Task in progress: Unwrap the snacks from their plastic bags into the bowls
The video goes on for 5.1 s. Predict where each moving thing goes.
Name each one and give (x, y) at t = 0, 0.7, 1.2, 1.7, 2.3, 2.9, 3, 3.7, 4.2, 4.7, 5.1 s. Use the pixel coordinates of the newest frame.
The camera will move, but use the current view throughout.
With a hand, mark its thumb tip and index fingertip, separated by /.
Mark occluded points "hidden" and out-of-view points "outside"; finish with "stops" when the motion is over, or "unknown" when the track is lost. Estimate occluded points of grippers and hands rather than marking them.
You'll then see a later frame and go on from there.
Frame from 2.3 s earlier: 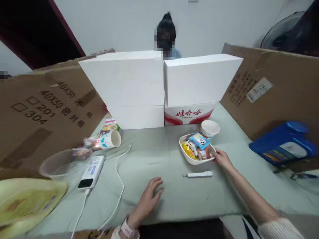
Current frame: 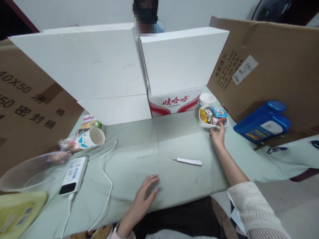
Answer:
white utility knife: (188, 161) (188, 161) (188, 161) (183, 163) (168, 130) (170, 127) stops
white paper bowl with blue print: (92, 139) (92, 139) (92, 139) (88, 142) (133, 136) (137, 132) stops
green-edged cracker packet: (91, 125) (91, 125) (91, 125) (91, 125) (91, 125) (92, 127) (93, 127) (93, 134) (120, 132) (140, 131) (140, 131)
dark snack packet with yellow edge: hidden (83, 135) (83, 135) (83, 135) (83, 135) hidden hidden hidden (104, 143) (118, 136) (118, 136)
pink and white snack packet: (89, 119) (89, 119) (89, 119) (89, 119) (89, 119) (89, 119) (89, 119) (89, 119) (89, 119) (88, 131) (101, 137)

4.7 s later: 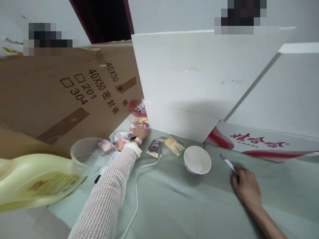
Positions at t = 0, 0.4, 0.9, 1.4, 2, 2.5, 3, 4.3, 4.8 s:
pink and white snack packet: (140, 126) (150, 140) (167, 140) (179, 151) stops
clear packet with orange-pink snack: (122, 143) (122, 143) (122, 143) (122, 143) (121, 146) (128, 139) (149, 139) (158, 149) (158, 149)
blue and white snack packet: (119, 137) (119, 137) (119, 137) (119, 137) (115, 138) (123, 135) (152, 135) (158, 140) (158, 140)
clear packet with red-brown snack: (106, 146) (106, 146) (106, 146) (106, 146) (106, 146) (106, 146) (106, 146) hidden (164, 130)
white charging cable: (137, 198) (137, 198) (137, 198) (133, 217) stops
left hand: (149, 129)/(144, 122) (153, 144)/(153, 133) (176, 143)/(177, 135) (145, 180)/(148, 180) (134, 146)/(130, 136) (140, 143)/(139, 133) (155, 148)/(148, 134) unknown

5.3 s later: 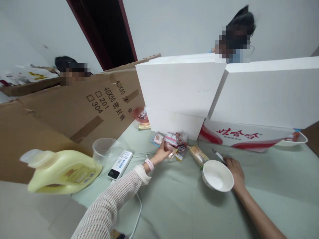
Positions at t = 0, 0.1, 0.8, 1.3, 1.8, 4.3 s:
white paper bowl with blue print: (218, 176) (218, 176) (218, 176) (218, 176) (218, 176) (231, 173)
green-edged cracker packet: (144, 126) (144, 126) (146, 127) (145, 131) (176, 136) (176, 136)
right hand: (225, 165)/(223, 159) (224, 165)/(223, 160) (224, 165)/(223, 160) (225, 165)/(222, 159) (225, 165)/(222, 160) (229, 183)/(226, 182)

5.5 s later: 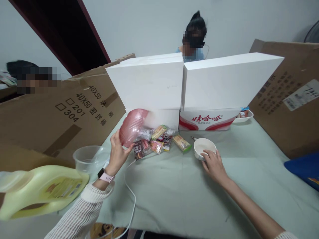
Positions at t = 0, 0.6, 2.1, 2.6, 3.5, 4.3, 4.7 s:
white utility knife: (195, 139) (195, 139) (217, 141) (239, 143) (197, 172) (200, 171) (201, 171)
white paper bowl with blue print: (205, 149) (213, 144) (234, 135) stops
translucent pink plastic bowl: (134, 128) (161, 145) (206, 172) (209, 151) (208, 142) stops
left hand: (134, 143)/(120, 128) (151, 157)/(145, 148) (191, 174)/(189, 173) (195, 156)/(196, 157) (173, 188)/(173, 186) (175, 193)/(178, 195) (177, 194)/(180, 196)
right hand: (204, 160)/(200, 155) (214, 154)/(210, 153) (215, 143)/(211, 140) (236, 150)/(234, 143) (191, 165)/(189, 162) (198, 167)/(195, 165) (198, 169)/(195, 164)

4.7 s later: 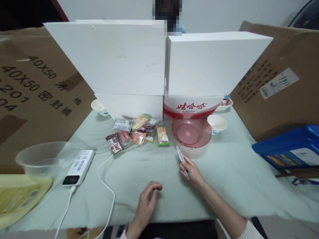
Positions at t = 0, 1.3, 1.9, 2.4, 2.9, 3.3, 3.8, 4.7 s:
white utility knife: (183, 163) (182, 162) (175, 145) (174, 142) (169, 133) stops
green-edged cracker packet: (162, 135) (162, 135) (162, 135) (162, 135) (162, 135) (162, 135) (161, 135) (152, 174)
left hand: (159, 188)/(162, 190) (160, 190)/(164, 193) (159, 191)/(163, 193) (160, 191)/(164, 193) (160, 192)/(164, 194) (160, 192)/(165, 193) (156, 192)/(161, 191) (146, 165)/(153, 162)
right hand: (181, 160)/(178, 154) (180, 158)/(181, 159) (174, 153)/(174, 142) (175, 150)/(177, 147) (181, 154)/(183, 151) (176, 154)/(177, 147) (160, 145)/(161, 135) (169, 145)/(167, 139)

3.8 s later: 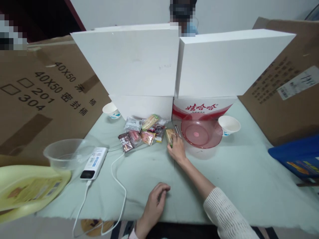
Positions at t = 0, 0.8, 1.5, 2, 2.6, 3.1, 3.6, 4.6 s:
white utility knife: (178, 131) (177, 134) (185, 165) (186, 170) (190, 171) (189, 170) (181, 168) (181, 170)
green-edged cracker packet: (170, 135) (162, 173) (163, 176) (165, 176) (168, 177) (168, 180) (162, 182) (165, 183)
left hand: (166, 190)/(171, 191) (157, 164)/(163, 161) (162, 171)/(163, 166) unknown
right hand: (169, 145)/(170, 135) (178, 145)/(176, 139) (186, 169)/(183, 164) (186, 174)/(183, 172) (189, 173)/(184, 170) (187, 174)/(186, 170) (184, 175)/(185, 171) (185, 174)/(185, 174)

